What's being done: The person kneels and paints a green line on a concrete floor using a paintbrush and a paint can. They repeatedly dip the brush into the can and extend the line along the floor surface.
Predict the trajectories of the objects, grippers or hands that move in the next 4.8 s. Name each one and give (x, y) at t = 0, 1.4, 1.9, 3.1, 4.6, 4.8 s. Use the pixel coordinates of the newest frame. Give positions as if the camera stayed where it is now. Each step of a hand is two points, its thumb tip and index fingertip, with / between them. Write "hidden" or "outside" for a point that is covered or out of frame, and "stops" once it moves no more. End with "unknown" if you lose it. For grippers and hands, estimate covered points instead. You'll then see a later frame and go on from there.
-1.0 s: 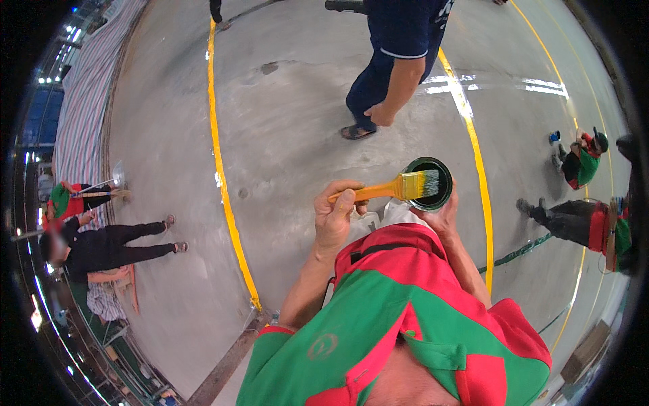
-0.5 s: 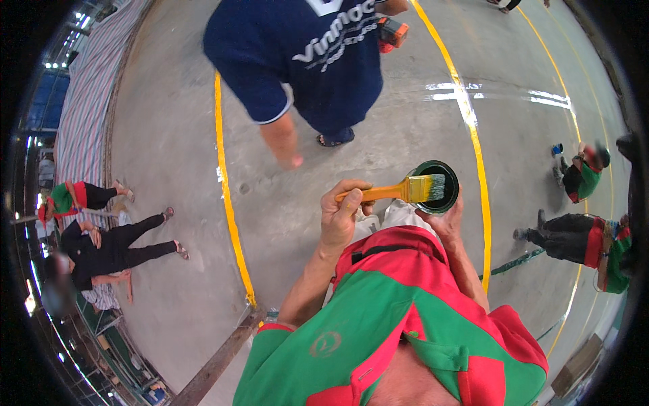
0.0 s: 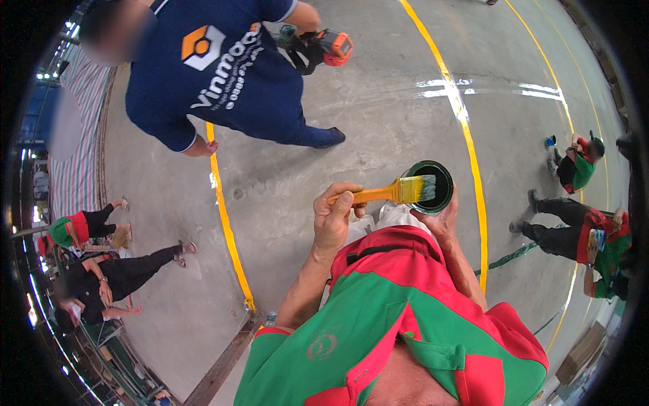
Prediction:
paintbrush with orange-yellow handle: (390, 193) (387, 193) (385, 191) (382, 190) (376, 189) (376, 190)
left hand: (347, 193)/(360, 190) (343, 195)/(356, 190) (342, 192)/(354, 189) (337, 189)/(348, 187) (334, 184)/(343, 182) (334, 185)/(342, 182)

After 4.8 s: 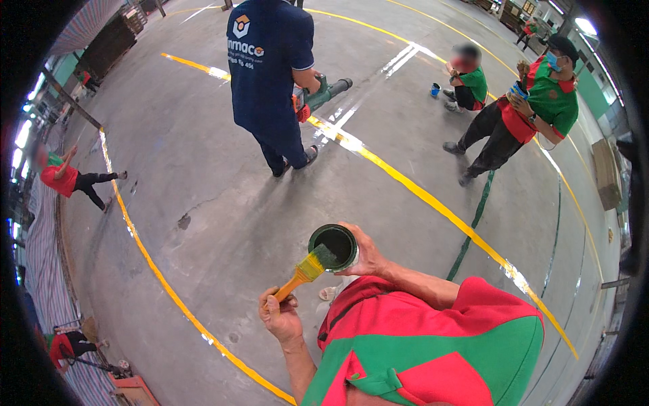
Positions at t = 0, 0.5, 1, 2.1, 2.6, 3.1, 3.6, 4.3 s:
paintbrush with orange-yellow handle: (301, 277) (300, 277) (301, 277) (300, 277) (301, 276) (301, 275) (311, 249) (323, 205)
open can of green paint: (334, 249) (334, 248) (334, 249) (333, 249) (333, 250) (333, 248) (342, 227) (353, 188)
left hand: (268, 297)/(273, 289) (267, 298)/(274, 289) (268, 298)/(275, 290) (268, 297)/(275, 289) (270, 297)/(276, 289) (270, 294)/(276, 286) (277, 267)/(283, 260) (289, 223)/(296, 217)
right hand: (336, 272)/(336, 227) (336, 272)/(337, 227) (336, 272)/(337, 225) (336, 273)/(337, 226) (336, 271)/(337, 227) (336, 271)/(337, 226) (343, 251)/(345, 205) (359, 211)/(355, 166)

